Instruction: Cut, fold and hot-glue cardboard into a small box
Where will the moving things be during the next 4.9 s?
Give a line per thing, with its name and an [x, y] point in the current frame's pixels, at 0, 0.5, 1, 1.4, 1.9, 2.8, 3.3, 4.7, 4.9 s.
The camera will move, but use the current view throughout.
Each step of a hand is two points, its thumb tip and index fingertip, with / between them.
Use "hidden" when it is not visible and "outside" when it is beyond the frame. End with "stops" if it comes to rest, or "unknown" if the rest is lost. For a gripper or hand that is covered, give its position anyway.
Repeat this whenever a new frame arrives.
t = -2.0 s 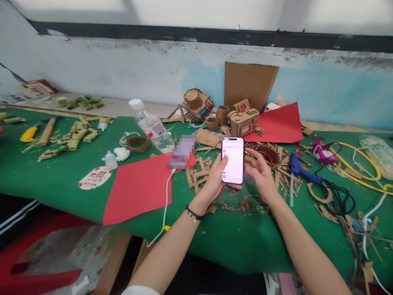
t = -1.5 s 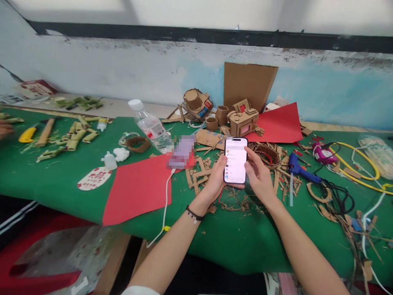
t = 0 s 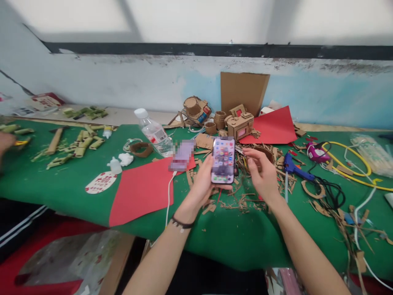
black smartphone: [223, 161] [142, 185] [150, 176] [144, 183] stops
rolled cardboard ring: [263, 152] [263, 152] [263, 152] [263, 152] [255, 155] [255, 155] [260, 152] [251, 158] [251, 159]
left hand: [216, 155]/[221, 153] [159, 167]/[162, 170] [150, 172]/[148, 168] [242, 155]/[247, 153] [247, 156]/[249, 146] [249, 151]/[250, 143] [247, 147]/[253, 152] [233, 139]/[250, 137] [238, 141]/[255, 141]

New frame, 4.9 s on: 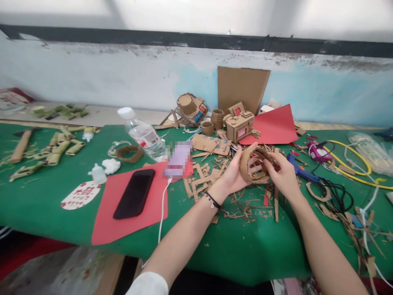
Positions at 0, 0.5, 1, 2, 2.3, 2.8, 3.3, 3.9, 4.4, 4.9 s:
rolled cardboard ring: [256, 163] [251, 160] [254, 163] [247, 156] [239, 155] [236, 154] [233, 158] hidden hidden hidden
large folded cardboard sheet: [242, 88] [242, 88] [242, 88] [242, 88] [242, 88] [241, 91] [281, 28] [294, 112] [260, 140] [242, 134]
left hand: [241, 144]/[259, 142] [239, 145]/[253, 143] [245, 150]/[256, 143] [234, 141]/[244, 135] [234, 145]/[238, 138] [226, 148]/[232, 142] [229, 146]/[233, 140] [228, 145]/[225, 129] [228, 148]/[233, 137] [214, 139]/[215, 134]
right hand: [264, 161]/[262, 156] [265, 167]/[261, 153] [251, 177]/[246, 162] [261, 162]/[267, 140] [263, 127]/[267, 115] [260, 84]/[265, 72] [312, 77]/[322, 82] [309, 139]/[294, 137] [294, 143]/[288, 147] unknown

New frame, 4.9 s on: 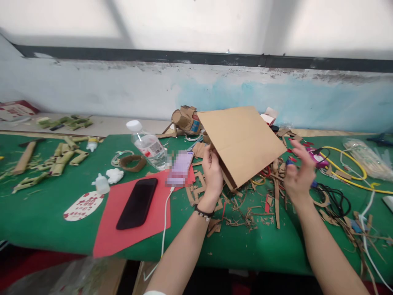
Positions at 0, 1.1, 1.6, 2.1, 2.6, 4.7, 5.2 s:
large folded cardboard sheet: [242, 143] [232, 141] [254, 153] [266, 174] [285, 129] [286, 132] [269, 122]
left hand: [215, 149]/[217, 143] [211, 149]/[207, 141] [225, 157]/[229, 154] [229, 159]/[232, 162] [236, 157]/[227, 135] unknown

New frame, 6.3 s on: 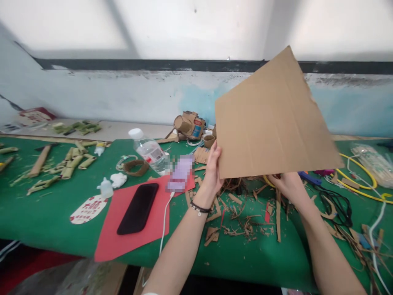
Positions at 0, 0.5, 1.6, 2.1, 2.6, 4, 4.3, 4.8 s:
large folded cardboard sheet: [274, 123] [261, 133] [233, 128] [222, 110] [238, 118] [232, 124] [230, 124] [236, 124]
red and yellow handled scissors: [270, 179] hidden [285, 172] [270, 178] [273, 180] [252, 184] [253, 183] [257, 180]
left hand: [222, 147]/[221, 138] [215, 146]/[214, 136] [212, 148]/[205, 141] [209, 151]/[215, 141] [201, 146]/[209, 140] [206, 146]/[197, 136] [205, 146]/[195, 136] [217, 149]/[200, 133]

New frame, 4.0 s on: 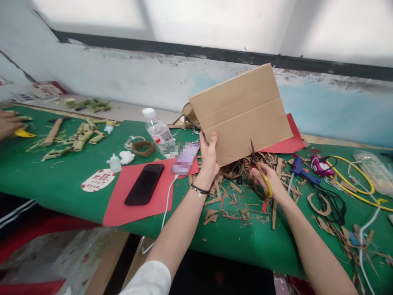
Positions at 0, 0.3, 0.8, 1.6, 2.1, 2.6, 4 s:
large folded cardboard sheet: [242, 113] [240, 113] [246, 113] [245, 115] [245, 113] [245, 115] [256, 117]
left hand: [216, 132]/[206, 122] [214, 131]/[205, 122] [225, 135]/[210, 119] [222, 133]/[210, 121] [221, 134]/[213, 122] [222, 135]/[215, 122] [228, 137]/[222, 122]

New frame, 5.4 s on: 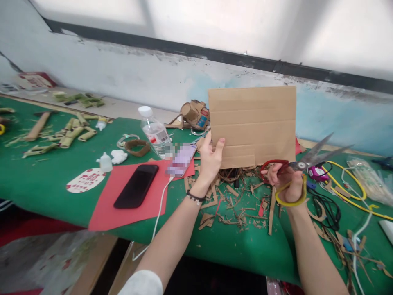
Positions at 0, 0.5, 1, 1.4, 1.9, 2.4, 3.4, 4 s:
large folded cardboard sheet: [252, 127] [265, 130] [249, 118] [245, 115] [242, 116] [241, 118] [263, 131] [256, 126]
red and yellow handled scissors: [298, 166] [273, 166] [261, 170] [260, 169] [260, 171] [262, 173] [267, 170] [265, 170]
left hand: [225, 138]/[220, 124] [232, 141]/[229, 131] [218, 136]/[217, 131] [218, 135]/[216, 128] [217, 136]/[209, 124] [217, 136]/[209, 123] [234, 143]/[231, 133] [228, 143]/[223, 131]
right hand: [298, 171]/[274, 172] [265, 168]/[260, 173] [253, 173]/[252, 176] [252, 172]/[253, 178] [256, 172]/[254, 185] [260, 174]/[257, 189] [262, 169]/[255, 180] [261, 170]/[252, 181]

